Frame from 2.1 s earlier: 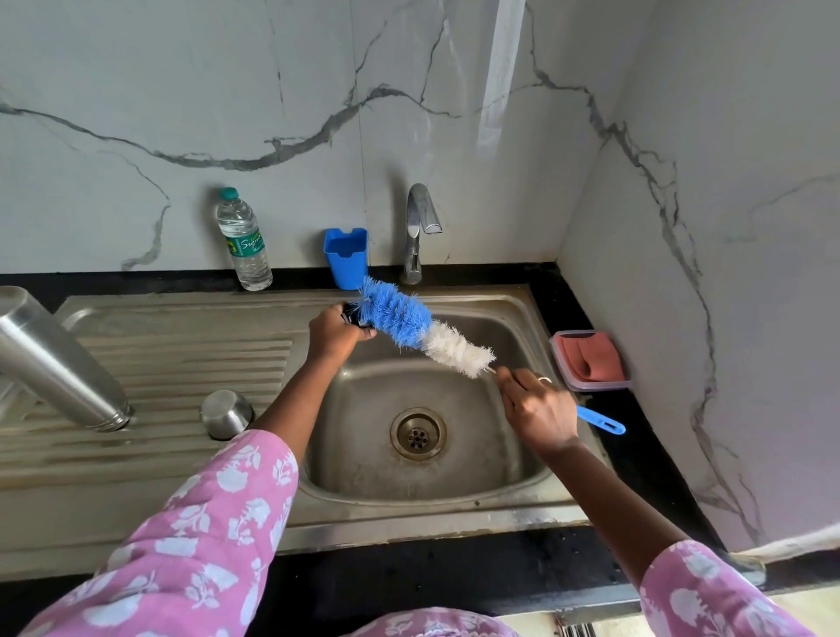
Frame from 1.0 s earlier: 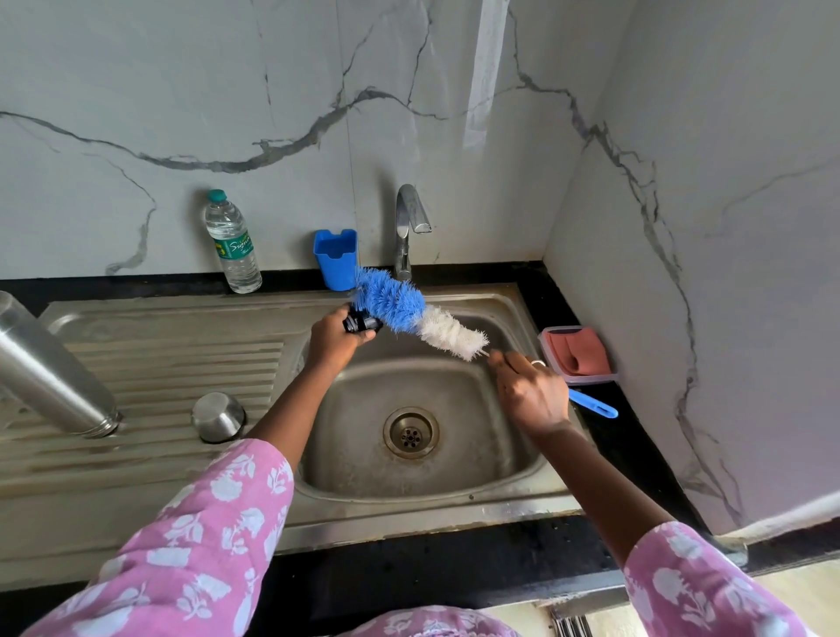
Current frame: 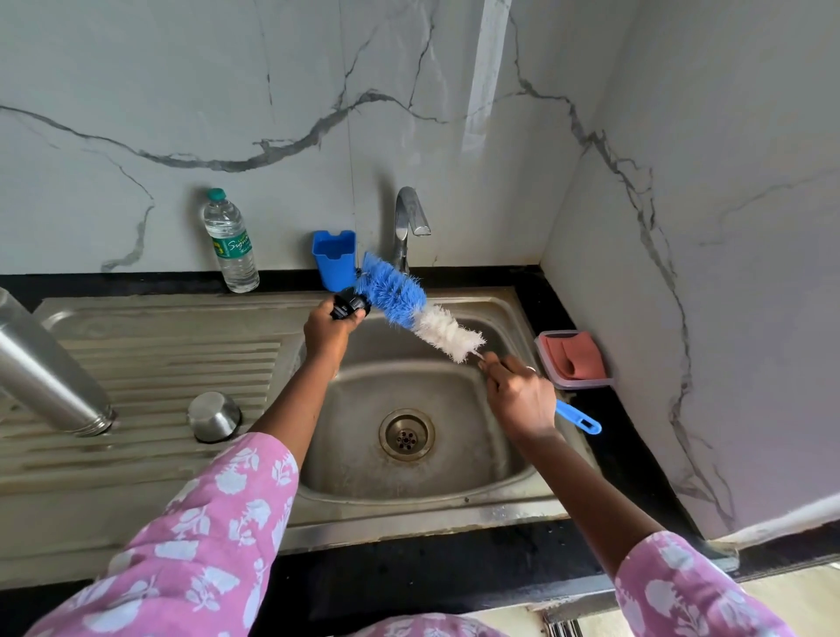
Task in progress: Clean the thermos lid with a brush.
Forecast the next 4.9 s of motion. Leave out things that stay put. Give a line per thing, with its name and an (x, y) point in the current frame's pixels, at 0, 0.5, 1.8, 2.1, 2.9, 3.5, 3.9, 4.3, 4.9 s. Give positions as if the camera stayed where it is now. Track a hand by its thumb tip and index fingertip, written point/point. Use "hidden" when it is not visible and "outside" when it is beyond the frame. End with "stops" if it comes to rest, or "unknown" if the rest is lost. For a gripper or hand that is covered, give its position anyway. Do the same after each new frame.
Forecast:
right hand: (495, 362)/(492, 370) (503, 368)/(496, 370) (518, 363)/(499, 353) (512, 355)/(497, 345) (507, 349)/(493, 339) (508, 350)/(495, 354) (507, 353)/(496, 356) (510, 354)/(499, 352) (518, 354)/(505, 350)

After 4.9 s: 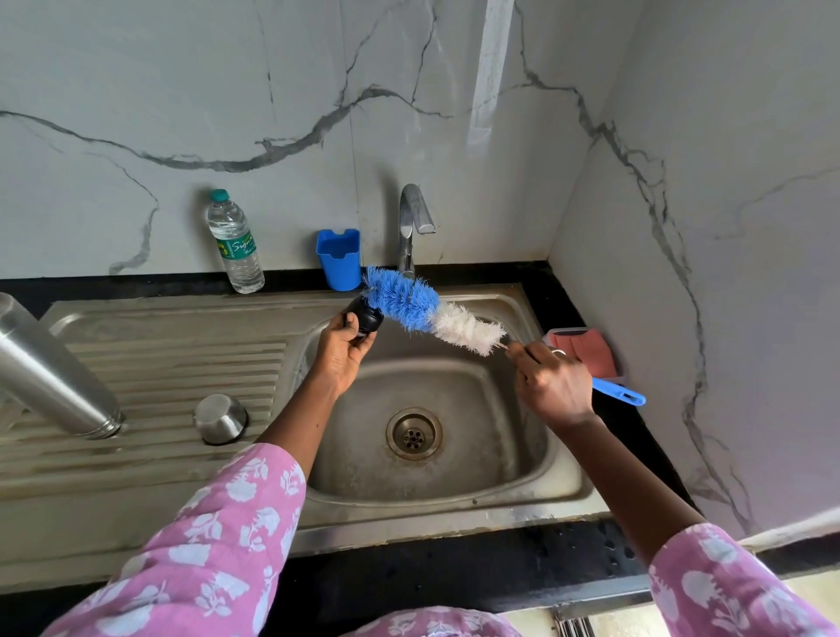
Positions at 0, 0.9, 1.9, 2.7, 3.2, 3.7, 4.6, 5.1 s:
black thermos stopper lid: (365, 315) (371, 315) (369, 310) (359, 310) (361, 313) (357, 311) (369, 310) (382, 307)
left hand: (360, 318)/(362, 304) (357, 314)/(374, 308) (373, 319)/(362, 302) (376, 319)/(351, 302) (371, 321)/(355, 302) (365, 319)/(353, 300) (365, 313)/(359, 302) (381, 314)/(379, 311)

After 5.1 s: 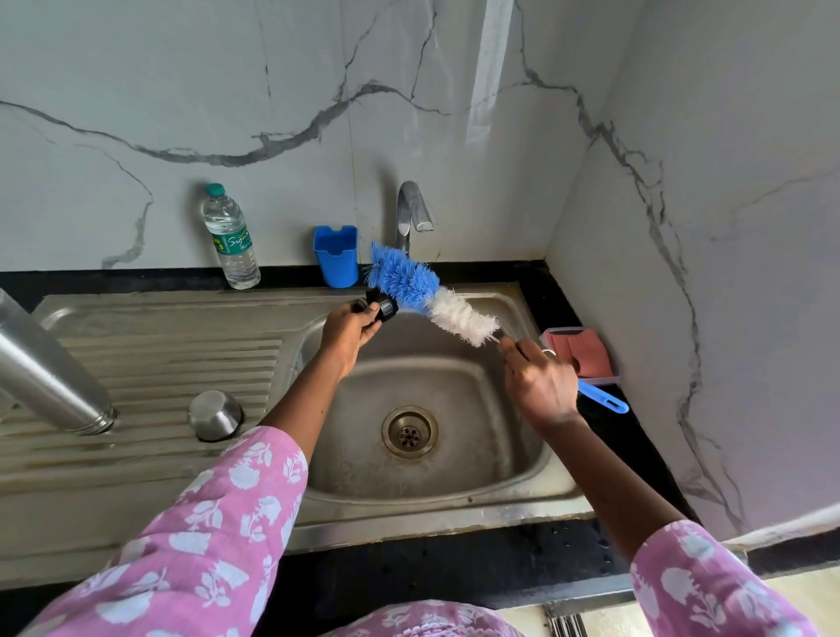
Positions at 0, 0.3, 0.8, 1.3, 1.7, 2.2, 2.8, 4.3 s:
black thermos stopper lid: (378, 305) (375, 311) (376, 316) (376, 318) (360, 313) (368, 316) (378, 309) (382, 299)
left hand: (376, 311)/(374, 308) (369, 306)/(372, 306) (366, 306)/(374, 310) (366, 309)/(378, 317) (352, 307)/(361, 308) (361, 303)/(371, 309) (376, 313)/(384, 309) (378, 315)/(384, 290)
right hand: (519, 356)/(507, 346) (524, 354)/(509, 348) (522, 356)/(506, 346) (517, 352)/(503, 341) (523, 356)/(508, 345) (526, 360)/(512, 345) (533, 356)/(519, 346) (519, 339)/(507, 326)

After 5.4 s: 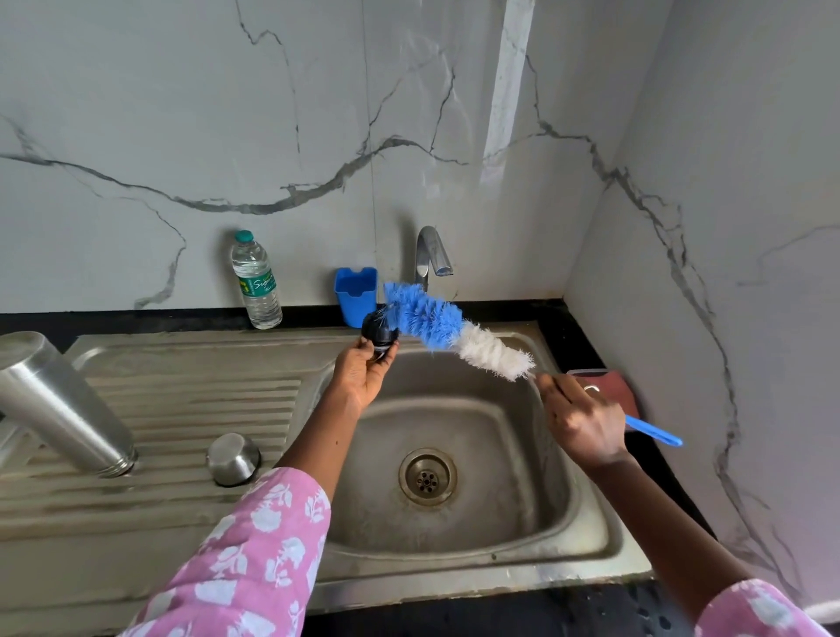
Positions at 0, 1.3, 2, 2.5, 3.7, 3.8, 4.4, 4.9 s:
black thermos stopper lid: (381, 330) (384, 338) (381, 341) (385, 338) (388, 339) (378, 335) (382, 339) (391, 346)
left hand: (376, 350)/(377, 335) (387, 340)/(389, 325) (389, 338)/(383, 331) (390, 344)/(388, 335) (397, 358)/(382, 324) (391, 355)/(376, 324) (396, 349)/(383, 326) (390, 335)/(393, 329)
right hand: (558, 383)/(544, 373) (555, 398)/(546, 396) (551, 398)/(539, 383) (553, 383)/(537, 368) (548, 385)/(536, 372) (552, 389)/(540, 374) stops

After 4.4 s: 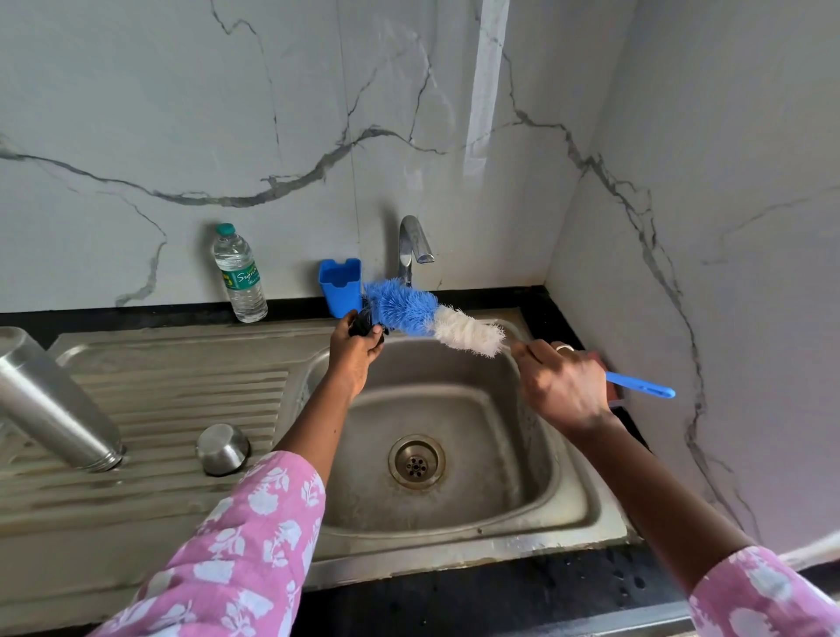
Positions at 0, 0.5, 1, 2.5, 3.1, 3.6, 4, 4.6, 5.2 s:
black thermos stopper lid: (366, 326) (376, 332) (381, 328) (373, 332) (385, 316) (391, 326) (387, 330) (383, 333) (374, 331)
left hand: (380, 335)/(367, 313) (374, 322)/(377, 316) (391, 329)/(391, 318) (368, 318)/(377, 325) (398, 322)/(396, 308) (386, 312)/(393, 316) (384, 313)/(389, 313) (372, 311)/(390, 331) (369, 312)/(383, 334)

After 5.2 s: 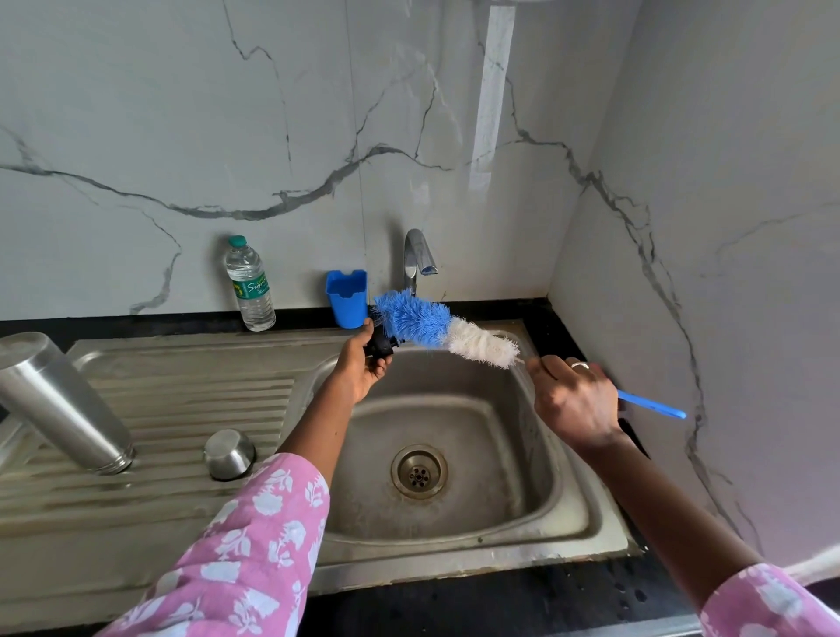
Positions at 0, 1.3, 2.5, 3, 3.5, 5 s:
left hand: (373, 322)/(387, 343) (358, 333)/(386, 344) (356, 337)/(381, 339) (364, 339)/(387, 343) (365, 340)/(391, 345) (357, 327)/(383, 328)
right hand: (551, 371)/(535, 364) (564, 373)/(542, 365) (543, 383)/(531, 379) (537, 395)/(529, 380) (534, 388)/(525, 373) (529, 378)/(518, 362)

